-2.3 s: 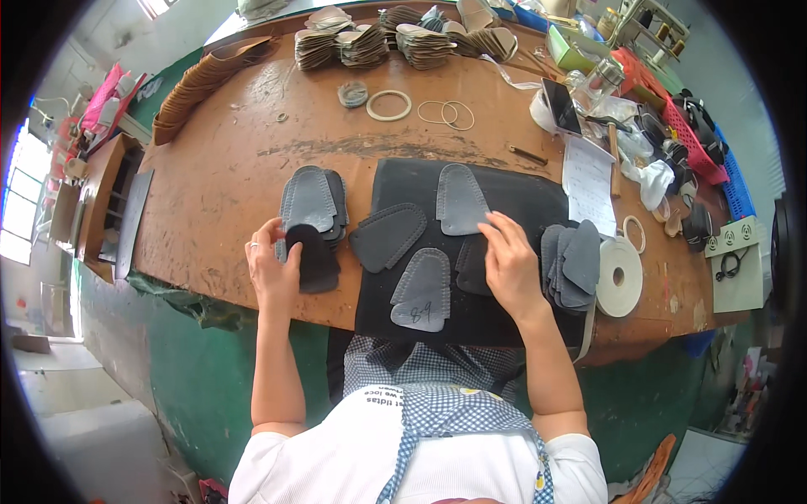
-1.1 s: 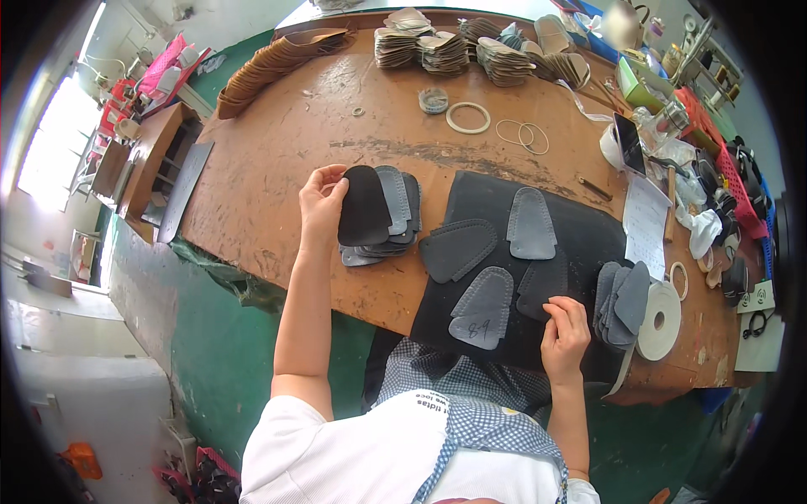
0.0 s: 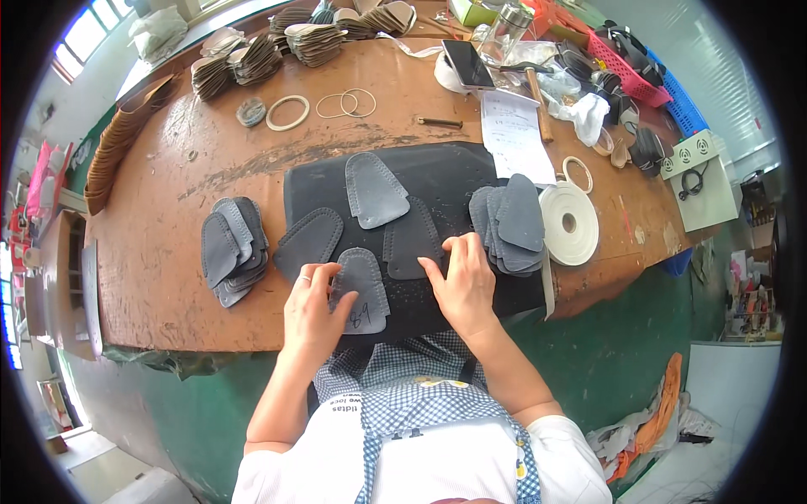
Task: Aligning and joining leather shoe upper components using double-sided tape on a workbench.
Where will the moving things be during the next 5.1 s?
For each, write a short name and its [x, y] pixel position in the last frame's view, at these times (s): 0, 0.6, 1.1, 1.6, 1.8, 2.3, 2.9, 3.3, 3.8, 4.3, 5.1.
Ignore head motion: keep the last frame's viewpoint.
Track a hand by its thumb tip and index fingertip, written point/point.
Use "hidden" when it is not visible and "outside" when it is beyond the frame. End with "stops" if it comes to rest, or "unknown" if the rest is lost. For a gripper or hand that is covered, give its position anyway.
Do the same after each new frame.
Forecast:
dark stitched leather piece: [411, 242] [411, 242] [411, 242] [411, 242] [411, 242] [415, 245] [227, 242] stops
plain gray leather piece: [521, 212] [521, 212] [521, 204] [520, 205] [529, 209] [518, 218] [514, 206] [428, 259] [408, 262] [410, 266] [388, 277]
left hand: [348, 296]/[336, 271] [346, 298]/[327, 271] [346, 297]/[328, 269] [351, 296]/[333, 272] [372, 289]/[363, 265] [413, 264]/[397, 244] [226, 263]/[209, 245] [436, 300]/[432, 270] [428, 307]/[411, 281] [426, 298]/[424, 285] [380, 280]/[375, 265]
right hand: [427, 258]/[450, 241] [449, 259]/[466, 240] [521, 241]/[523, 238] [528, 242]/[527, 236] [543, 237]/[545, 230] [524, 252]/[525, 227] [526, 238]/[521, 221] [450, 291]/[441, 275] [425, 299]/[421, 288] [438, 296]/[430, 293] [408, 331]/[398, 322]

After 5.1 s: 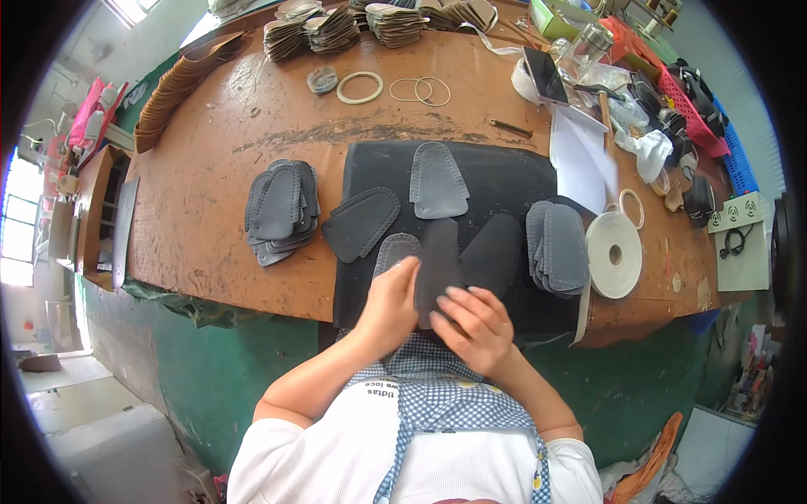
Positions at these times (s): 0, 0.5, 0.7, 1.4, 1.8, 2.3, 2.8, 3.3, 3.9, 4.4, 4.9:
gray leather piece marked 84: [395, 255] [405, 273] [409, 281] [445, 258] [491, 202] [505, 195] [491, 266] [529, 312] [560, 296] [669, 216] [684, 217]
plain gray leather piece: [438, 268] [415, 275] [458, 252] [455, 220] hidden hidden hidden hidden hidden hidden hidden
thin rubber band: [410, 89] [410, 89] [410, 89] [410, 89] [425, 90] hidden hidden hidden [535, 303] hidden hidden
left hand: [428, 270]/[425, 254] [394, 273]/[405, 267] [405, 268]/[400, 231] [434, 228]/[423, 213] [428, 106]/[427, 95] [400, 89]/[393, 87] [487, 275]/[505, 224] [501, 280]/[508, 277] [472, 315]/[507, 255] [459, 284]/[468, 276] [461, 262]/[452, 238]
right hand: [444, 326]/[437, 315] [443, 278]/[448, 246] [480, 257]/[478, 244] [455, 246]/[455, 221] [489, 206]/[478, 201] [483, 206]/[491, 183] [460, 235]/[469, 216] [475, 256]/[489, 249] [532, 288]/[533, 277] [663, 228]/[662, 221] [613, 218]/[611, 209]

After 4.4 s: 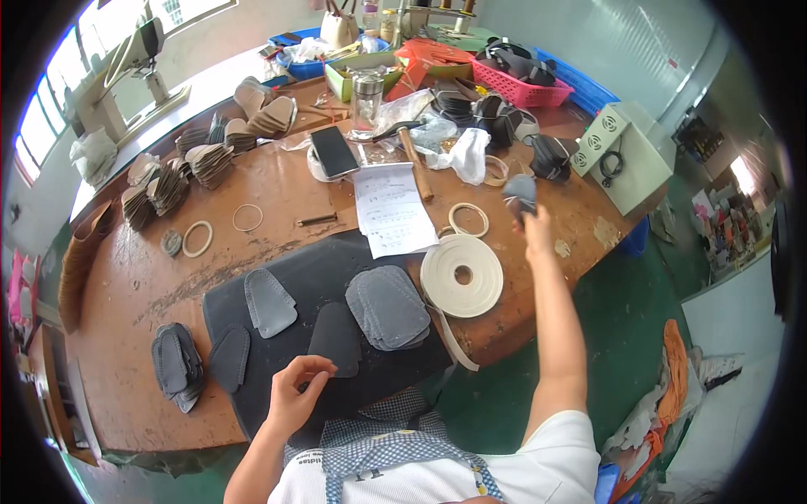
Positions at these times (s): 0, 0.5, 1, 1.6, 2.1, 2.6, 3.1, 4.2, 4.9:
gray stitched leather piece: [270, 302] [270, 302] [270, 302] [263, 293] [247, 308] [239, 365] stops
thin cream tape ring: [198, 238] [198, 238] [198, 238] [198, 238] [198, 238] [198, 238] [213, 237] [264, 225] [264, 225]
thin double-sided tape roll: [468, 219] [468, 219] [468, 219] [468, 219] [468, 219] [468, 219] [468, 219] [440, 205] [337, 352]
left hand: [324, 374]/[327, 365] [322, 355]/[305, 339] [327, 349]/[305, 326] [320, 317]/[291, 293] [246, 301]/[237, 294] [225, 352]/[218, 341] [215, 250]/[214, 242] [339, 277]/[336, 255] [246, 370]/[228, 352]
right hand: [521, 210]/[518, 204] [446, 243]/[441, 236] [394, 305]/[410, 276] [388, 322]/[407, 289] [407, 302]/[420, 278] [417, 284]/[421, 268] [371, 326]/[365, 318] [457, 206]/[454, 202] [288, 365]/[288, 363]

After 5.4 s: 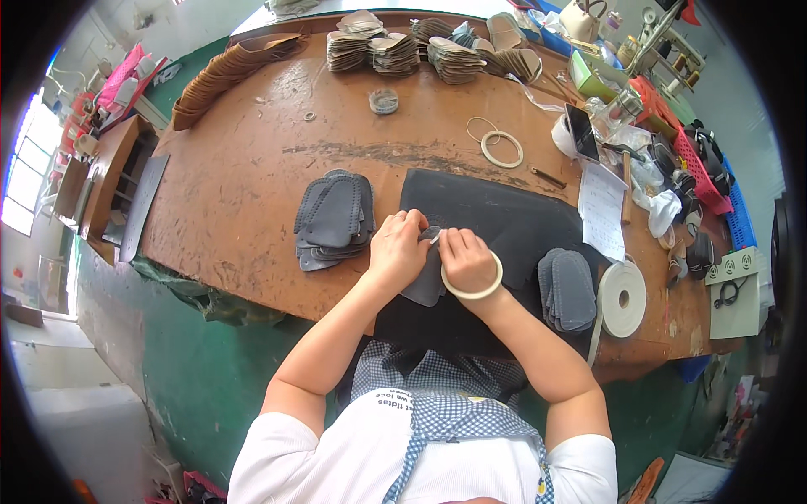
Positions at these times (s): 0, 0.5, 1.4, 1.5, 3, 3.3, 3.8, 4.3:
gray stitched leather piece: [426, 271] [424, 300] [437, 219] [436, 210] [430, 211] [430, 211] [430, 211] hidden
thin double-sided tape roll: [472, 273] [478, 304] [499, 348] [490, 345] [462, 302] [458, 297] [471, 319] [506, 352]
dark gray leather upper piece: hidden hidden hidden hidden [383, 250] [395, 299] [421, 315] [456, 233]
left hand: [424, 242]/[418, 226] [430, 252]/[427, 254] [425, 233]/[420, 202] [432, 209]/[422, 177] [379, 249]/[377, 229] [399, 259]/[402, 261] [421, 269]/[422, 273] [458, 190]/[450, 191]
right hand: [447, 254]/[445, 238] [436, 271]/[441, 271] [452, 328]/[445, 309] [445, 326]/[434, 306] [417, 254]/[412, 243] [414, 266]/[410, 251] [432, 289]/[431, 275] [463, 325]/[463, 324]

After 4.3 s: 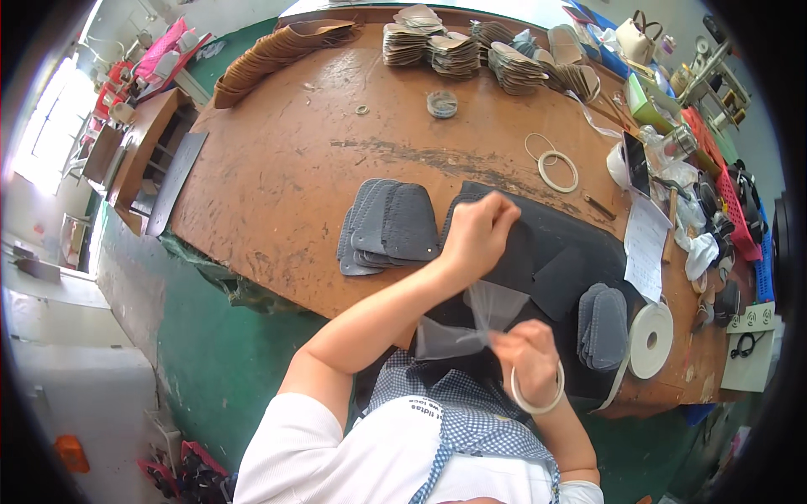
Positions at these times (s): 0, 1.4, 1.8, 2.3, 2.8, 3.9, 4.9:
thin double-sided tape roll: [537, 384] [527, 357] [546, 361] [546, 374] [564, 390] [551, 373] [545, 370]
dark leather piece with metal rivet: [410, 223] [429, 194] [507, 293] [504, 317] [524, 339] [519, 294] [570, 188]
left hand: [514, 212]/[506, 211] [390, 172]/[396, 162] [450, 297]/[481, 290] [482, 336]/[483, 295] [486, 333]/[490, 315] [492, 285]/[490, 260] [545, 168]/[540, 150]
right hand: [500, 351]/[501, 351] [484, 332]/[487, 330] [499, 333]/[497, 354] [509, 343]/[519, 363] [525, 362]/[541, 376] [529, 329]/[536, 349] [516, 332]/[523, 345]

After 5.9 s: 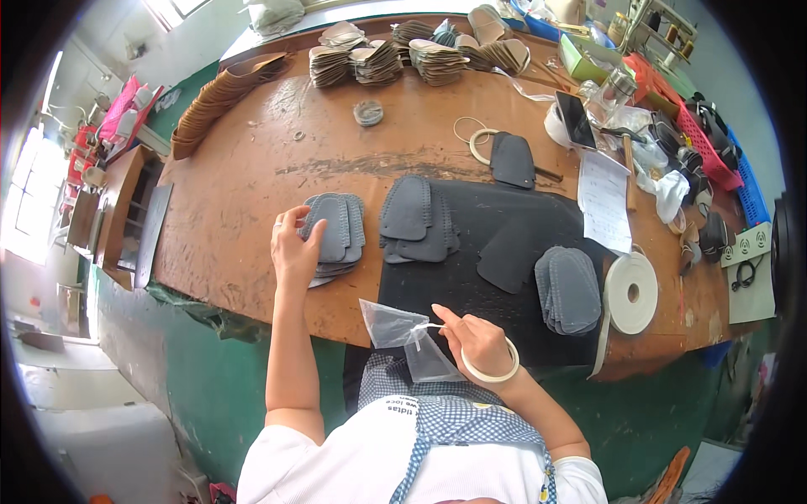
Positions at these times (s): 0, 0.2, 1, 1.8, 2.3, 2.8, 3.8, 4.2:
thin double-sided tape roll: [489, 358] [487, 356] [488, 328] [474, 349] [489, 356] [476, 346] [470, 342] [487, 373]
film-covered gray leather piece: [328, 228] [329, 227] [410, 292] [422, 296] [400, 231] [405, 236] [405, 236] hidden
film-covered gray leather piece: hidden hidden [336, 229] [336, 229] [336, 229] [343, 230] [430, 344] [409, 250]
left hand: [318, 222]/[304, 209] [340, 223]/[310, 201] [404, 272]/[406, 260] [415, 278]/[417, 274] [381, 192]/[379, 186] [344, 222]/[322, 201] [416, 290]/[419, 287] [393, 208]/[395, 207]
right hand: [450, 334]/[436, 309] [442, 327]/[445, 318] [445, 298]/[442, 285] [432, 323]/[438, 325] [434, 363]/[438, 352] [429, 336]/[409, 301] [429, 313]/[433, 303] [435, 368]/[436, 368]

